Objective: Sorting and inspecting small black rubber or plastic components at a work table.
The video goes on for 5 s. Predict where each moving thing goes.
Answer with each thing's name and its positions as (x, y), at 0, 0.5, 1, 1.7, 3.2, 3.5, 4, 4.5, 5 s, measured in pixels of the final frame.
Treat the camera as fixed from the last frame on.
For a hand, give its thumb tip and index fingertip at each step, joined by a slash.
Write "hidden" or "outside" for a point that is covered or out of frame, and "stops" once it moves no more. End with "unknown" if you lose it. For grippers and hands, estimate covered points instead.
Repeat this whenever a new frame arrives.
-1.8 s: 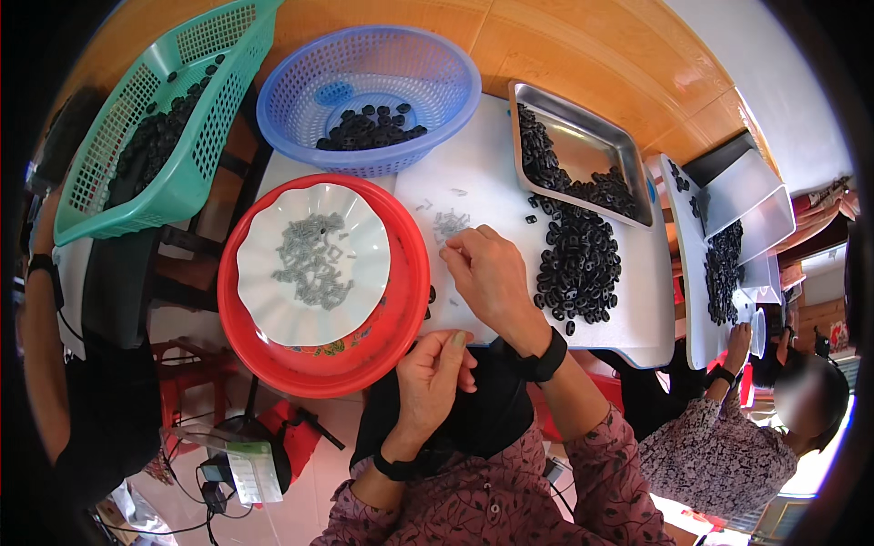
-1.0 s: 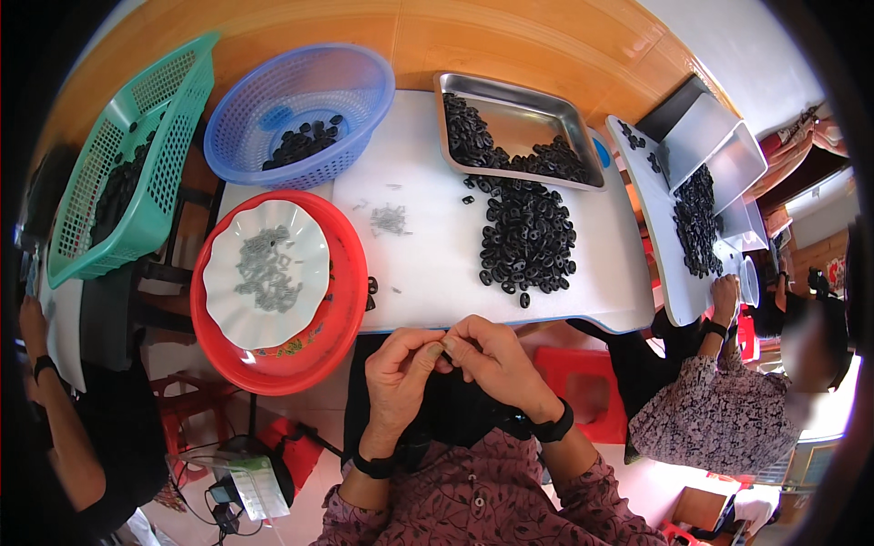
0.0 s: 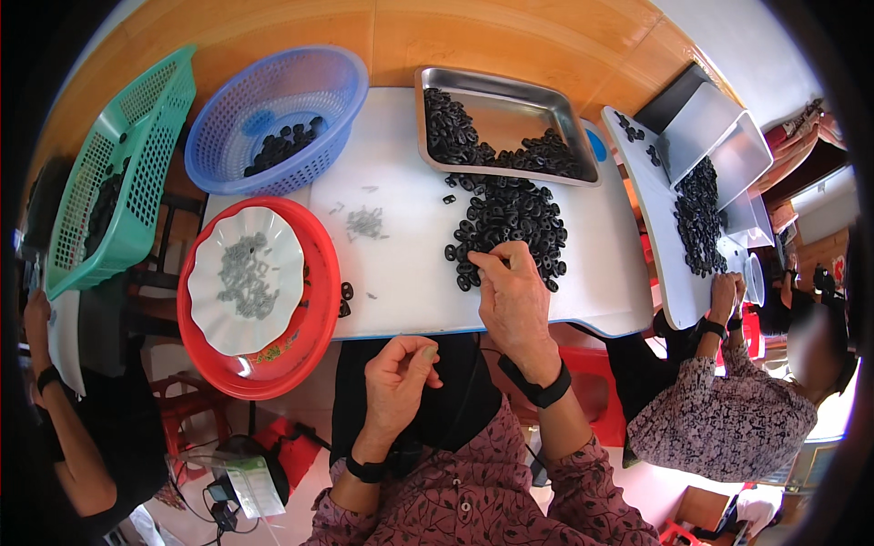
black oval plastic buckle piece: hidden hidden hidden (450, 303) (418, 343) (422, 343) (422, 343) (421, 350) (427, 342)
left hand: (430, 349)/(434, 347) (429, 350)/(434, 347) (429, 350)/(434, 347) (427, 349)/(432, 345) (397, 340)/(412, 339) (400, 342)/(417, 340) (406, 343)/(418, 342) (411, 346)/(417, 348) (411, 340)/(422, 339)
right hand: (490, 272)/(481, 258) (514, 278)/(511, 270) (494, 275)/(493, 264) (465, 307)/(461, 298) (428, 349)/(425, 337) (431, 348)/(426, 337) (431, 348)/(428, 338) (430, 354)/(433, 344) (437, 351)/(438, 342)

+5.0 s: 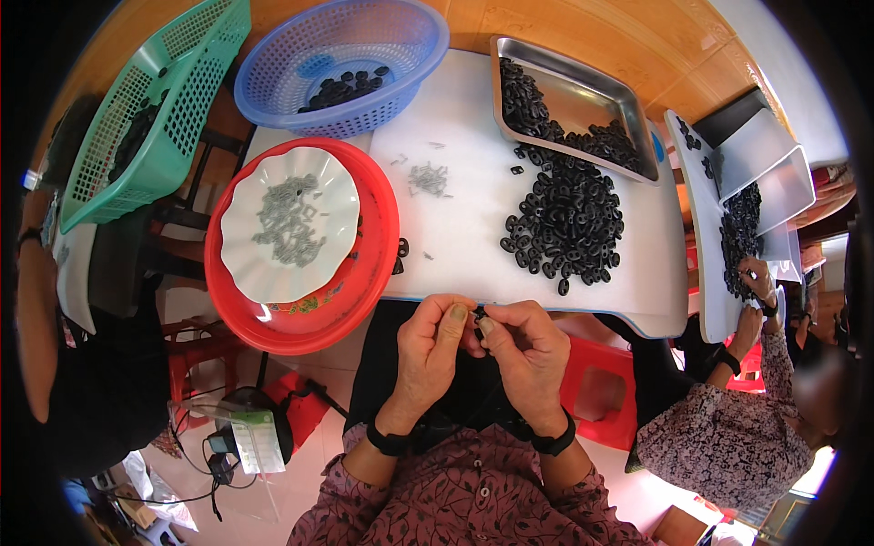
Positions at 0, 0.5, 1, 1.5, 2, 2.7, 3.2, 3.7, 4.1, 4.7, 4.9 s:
black oval plastic buckle piece: (479, 313) (478, 318) (480, 312) (500, 312) (524, 313) (522, 311) (529, 302) (521, 306) (516, 306) stops
black oval plastic buckle shell: (507, 244) (507, 244) (507, 244) (507, 244) hidden hidden (490, 281) (489, 296) (492, 299) (493, 304) (495, 306)
left hand: (462, 308)/(472, 309) (468, 310)/(472, 317) (461, 304)/(469, 311) (489, 303)/(490, 307) (504, 251)/(508, 240) (500, 270)/(496, 253) (495, 296)/(496, 268) (492, 313)/(494, 280) (493, 316)/(496, 282) (495, 320)/(498, 288) (500, 322)/(503, 289)
right hand: (488, 323)/(490, 315) (487, 326)/(489, 317) (488, 323)/(489, 310) (509, 317)/(511, 303) (521, 326)/(528, 306) (520, 316)/(525, 308) (526, 312)/(530, 294) (519, 316)/(523, 298) (518, 317)/(518, 302) (515, 317)/(514, 302) (513, 315)/(511, 301)

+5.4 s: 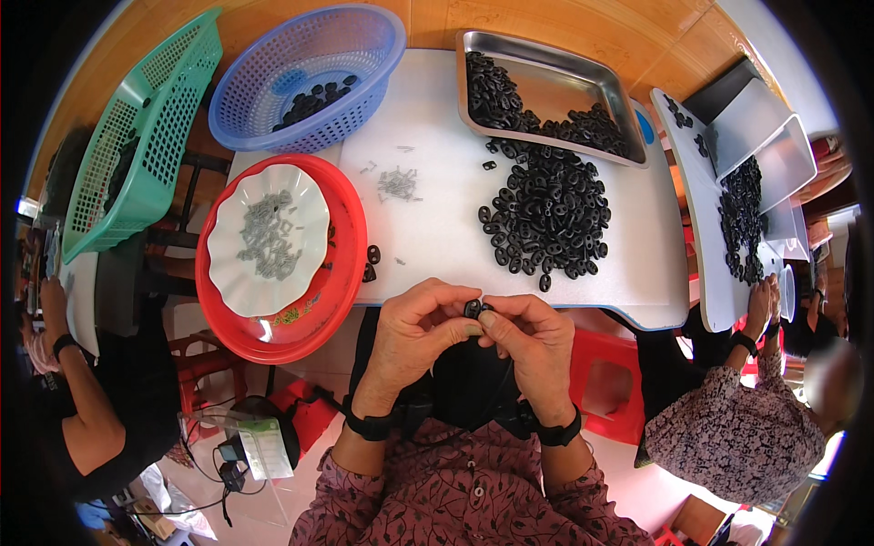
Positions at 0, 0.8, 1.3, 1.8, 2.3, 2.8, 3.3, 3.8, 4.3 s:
black oval plastic buckle piece: (485, 308) (483, 315) (483, 321) (479, 329) (477, 346) (463, 295) hidden hidden hidden
black oval plastic buckle shell: (472, 308) (475, 315) (476, 321) (474, 329) (473, 344) (461, 292) hidden hidden hidden
left hand: (475, 324)/(476, 290) (476, 329)/(477, 301) (473, 331)/(476, 305) (471, 341)/(479, 315) (473, 358)/(481, 334) (465, 315)/(468, 286) (312, 97)/(317, 91) (407, 194)/(405, 180) (447, 193)/(396, 162)
right hand: (489, 316)/(486, 302) (490, 322)/(487, 307) (490, 325)/(488, 321) (486, 335)/(488, 330) (482, 349)/(490, 344) (487, 304)/(485, 306) (483, 313)/(482, 314) (472, 326)/(472, 327) (472, 334)/(472, 334)

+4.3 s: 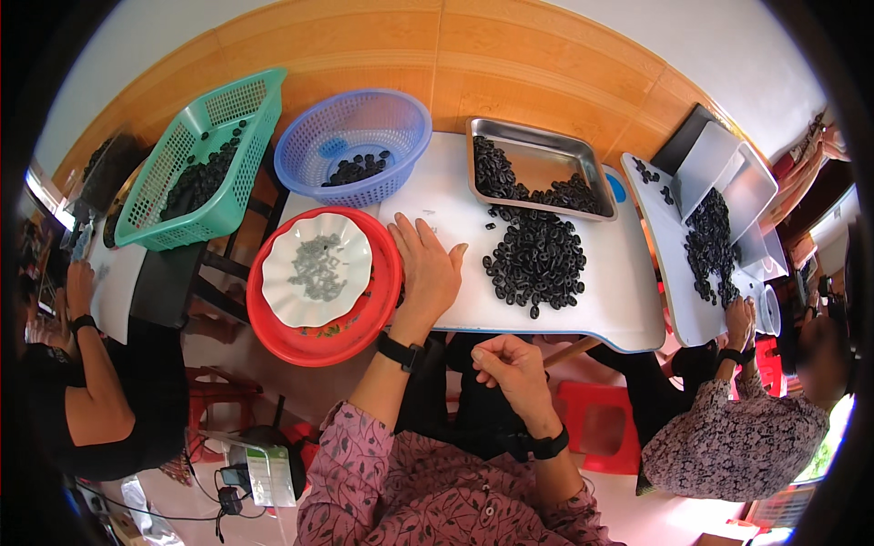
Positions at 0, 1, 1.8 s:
left hand: (458, 248)/(420, 222) (464, 284)/(464, 269) (436, 295)/(444, 274)

